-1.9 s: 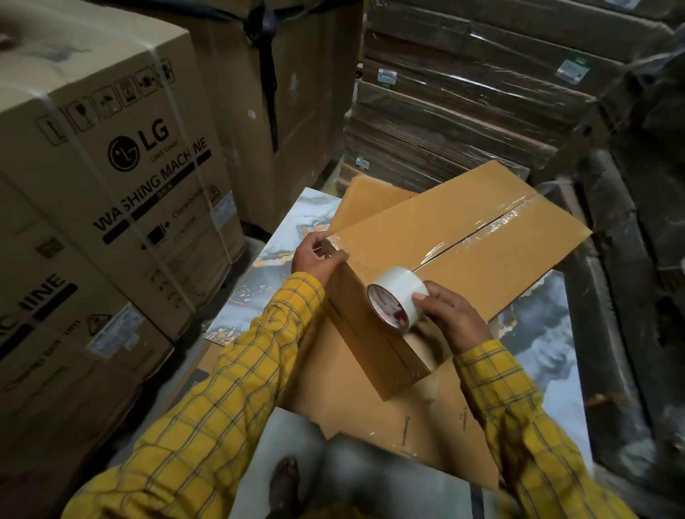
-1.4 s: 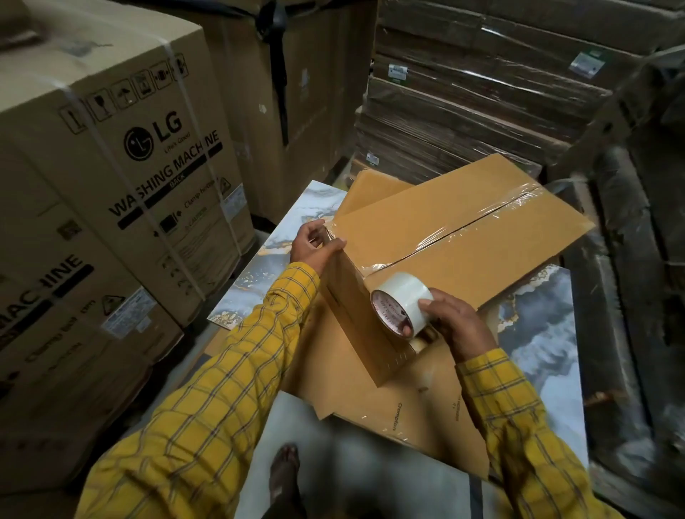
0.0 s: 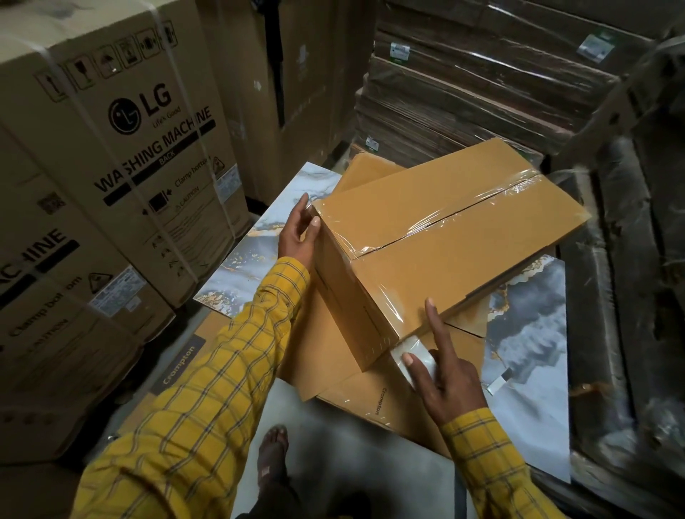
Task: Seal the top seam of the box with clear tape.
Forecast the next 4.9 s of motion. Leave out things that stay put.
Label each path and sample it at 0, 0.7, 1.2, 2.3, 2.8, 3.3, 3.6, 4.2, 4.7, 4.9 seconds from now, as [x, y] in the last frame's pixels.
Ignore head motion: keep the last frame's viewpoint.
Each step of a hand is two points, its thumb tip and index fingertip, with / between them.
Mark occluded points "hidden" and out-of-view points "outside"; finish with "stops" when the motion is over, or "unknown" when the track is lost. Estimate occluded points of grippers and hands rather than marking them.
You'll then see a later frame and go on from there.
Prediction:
left hand: [318, 221]/[308, 200] [329, 244]/[314, 228] [339, 206]/[326, 188] [417, 328]/[424, 274] [397, 340]/[430, 296] [391, 322]/[425, 288] [394, 318]/[416, 260] [407, 355]/[399, 346] [402, 344]/[399, 336] [399, 347]/[392, 336]
right hand: [408, 354]/[436, 302] [406, 350]/[415, 304] [405, 348]/[416, 300] [401, 352]/[411, 307] [412, 360]/[443, 314] [401, 350]/[408, 337] [396, 347]/[406, 340] [423, 327]/[437, 301] [397, 306]/[393, 276] [405, 310]/[407, 281]

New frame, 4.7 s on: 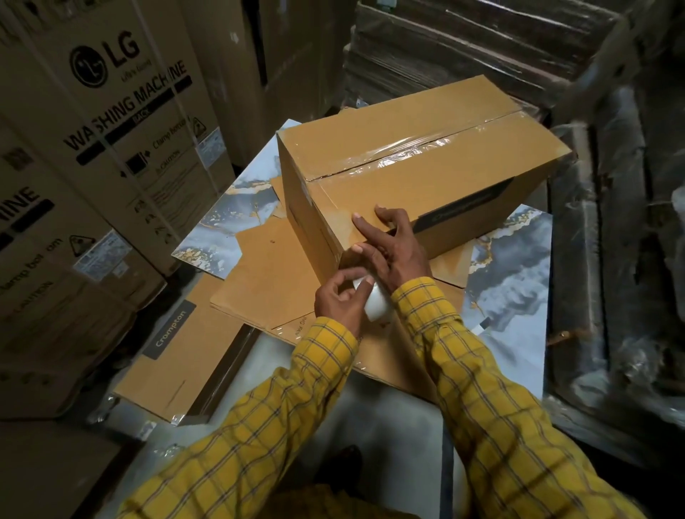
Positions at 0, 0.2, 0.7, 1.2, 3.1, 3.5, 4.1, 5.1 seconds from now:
brown Crompton cardboard box: [412, 177] [412, 177] [412, 177] [412, 177] [412, 177] [404, 170] [393, 161] [406, 185]
roll of clear tape: [371, 297] [369, 297] [374, 296] [369, 300] [370, 190] [374, 175] [375, 176] [387, 112]
small cutter blade with white grip: [481, 326] [481, 326] [477, 314] [474, 302] hidden [426, 290] [426, 290] hidden
left hand: [368, 282]/[365, 275] [366, 286]/[360, 276] [367, 285]/[366, 280] [358, 279]/[363, 276] [364, 148]/[372, 159] [368, 139]/[374, 148] [370, 139]/[375, 149] [397, 78]/[397, 88]
right hand: [361, 243]/[357, 213] [369, 246]/[371, 217] [460, 312]/[470, 322] [463, 308]/[469, 315] unknown

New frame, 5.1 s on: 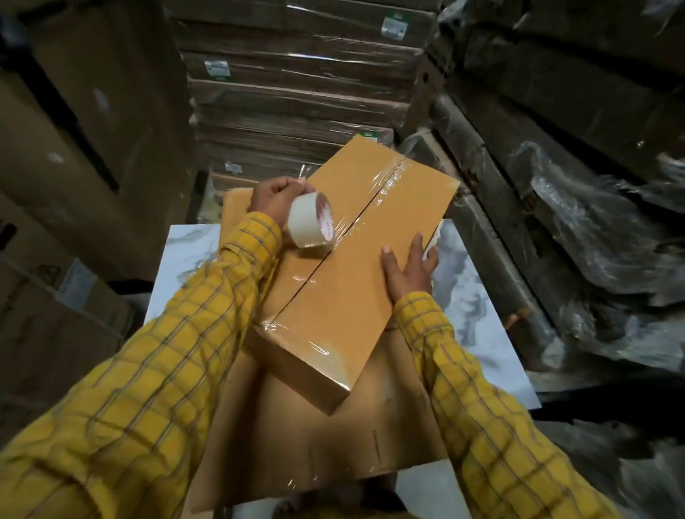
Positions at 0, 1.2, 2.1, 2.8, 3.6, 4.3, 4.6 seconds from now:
brown Crompton cardboard box: [348, 268] [325, 387] [329, 315] stops
roll of clear tape: [310, 220] [289, 347] [332, 266] [315, 197] stops
left hand: [307, 186]/[311, 196] [262, 301]/[276, 310] [315, 229]/[316, 238] [277, 186]/[279, 196] [259, 195]/[256, 201] [242, 203]/[232, 207] [270, 190]/[249, 194]
right hand: [385, 246]/[418, 234] [374, 352]/[399, 304] [337, 279]/[335, 269] [323, 183]/[326, 187] [296, 173]/[304, 177] [293, 174]/[302, 178] [290, 174]/[308, 177]

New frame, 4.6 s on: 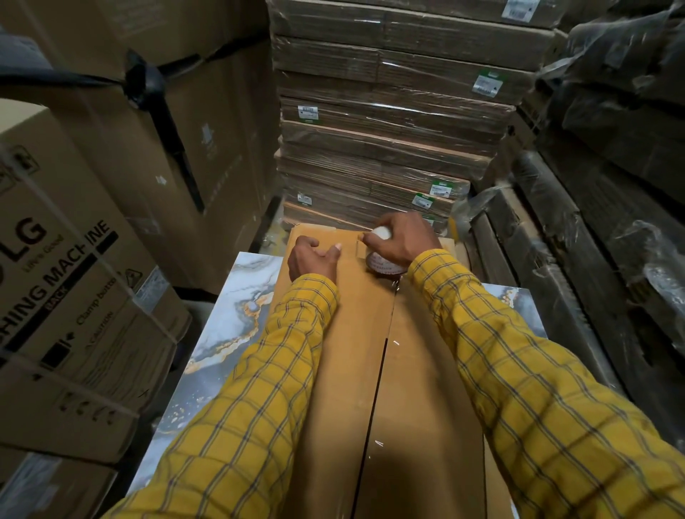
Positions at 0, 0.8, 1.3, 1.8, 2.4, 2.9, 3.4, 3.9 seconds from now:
roll of clear tape: [384, 253] [418, 259] [438, 266] [455, 269] [472, 276] [501, 286] [509, 308] [503, 308]
right hand: [361, 232]/[379, 235] [426, 239]/[427, 246] [452, 245]/[446, 246] [476, 247]/[462, 249] [490, 250]/[477, 265] [503, 255]/[508, 275] [502, 273]/[507, 294] [493, 278]/[503, 294]

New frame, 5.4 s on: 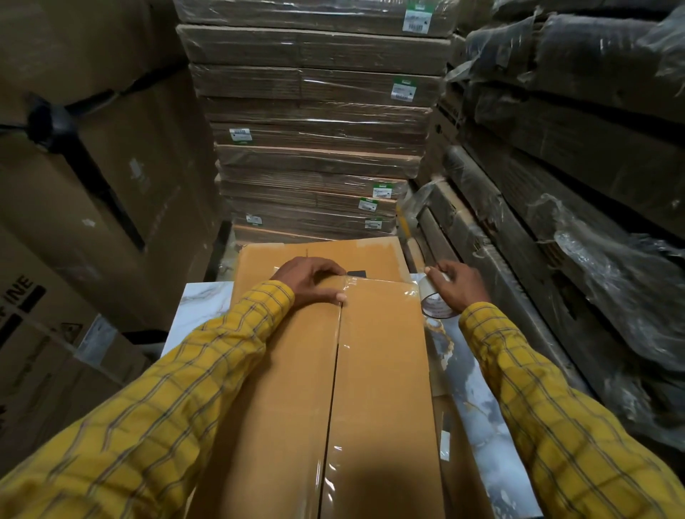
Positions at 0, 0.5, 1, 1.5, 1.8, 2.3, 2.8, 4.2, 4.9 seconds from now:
brown Crompton cardboard box: [334, 391] [334, 391] [333, 390] [333, 389] [262, 369] [235, 361] [219, 352] stops
roll of clear tape: [437, 297] [438, 298] [438, 299] [445, 301] [449, 307] [434, 334] [419, 385] [412, 397] [419, 403]
left hand: [345, 296]/[343, 273] [399, 301]/[380, 269] [444, 318]/[412, 285] [440, 309]/[426, 287] [444, 309]/[436, 285] [404, 337]/[424, 301] [398, 367]/[417, 341] [399, 358]/[415, 346] [402, 380]/[389, 351]
right hand: [429, 269]/[439, 284] [432, 271]/[438, 284] [434, 272]/[442, 288] [441, 273]/[448, 288] [455, 281]/[456, 299] [447, 317]/[439, 324] [424, 364]/[425, 366] [415, 385]/[409, 386] [442, 438]/[454, 442]

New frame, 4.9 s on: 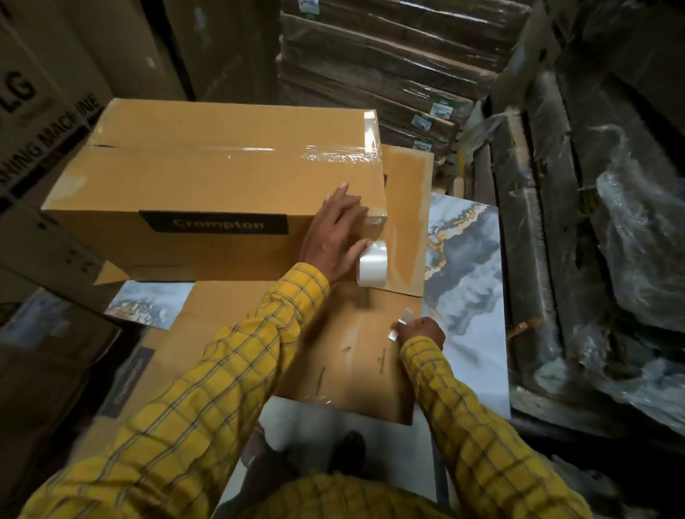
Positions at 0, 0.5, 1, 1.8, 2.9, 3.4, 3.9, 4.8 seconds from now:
brown Crompton cardboard box: [227, 193] [227, 193] [227, 193] [227, 193] [227, 193] [227, 193] [218, 186] [166, 161]
roll of clear tape: [372, 263] [373, 260] [372, 264] [372, 264] [370, 265] [335, 203] [317, 201] [311, 189]
small cutter blade with white grip: [400, 324] [403, 308] [393, 232] [405, 241] [399, 301] [392, 324] stops
left hand: [365, 241]/[360, 211] [382, 245]/[363, 235] [376, 245]/[370, 241] [369, 245]/[368, 246] [365, 244]/[366, 244] [338, 160]/[338, 173] [321, 165]/[321, 169] [322, 155]/[327, 165]
right hand: [395, 321]/[406, 329] [397, 317]/[400, 317] [404, 233]/[405, 232] [422, 246]/[423, 246] [397, 310]/[405, 312] [422, 240]/[412, 251] [432, 201]/[403, 183] [311, 133]/[331, 123]

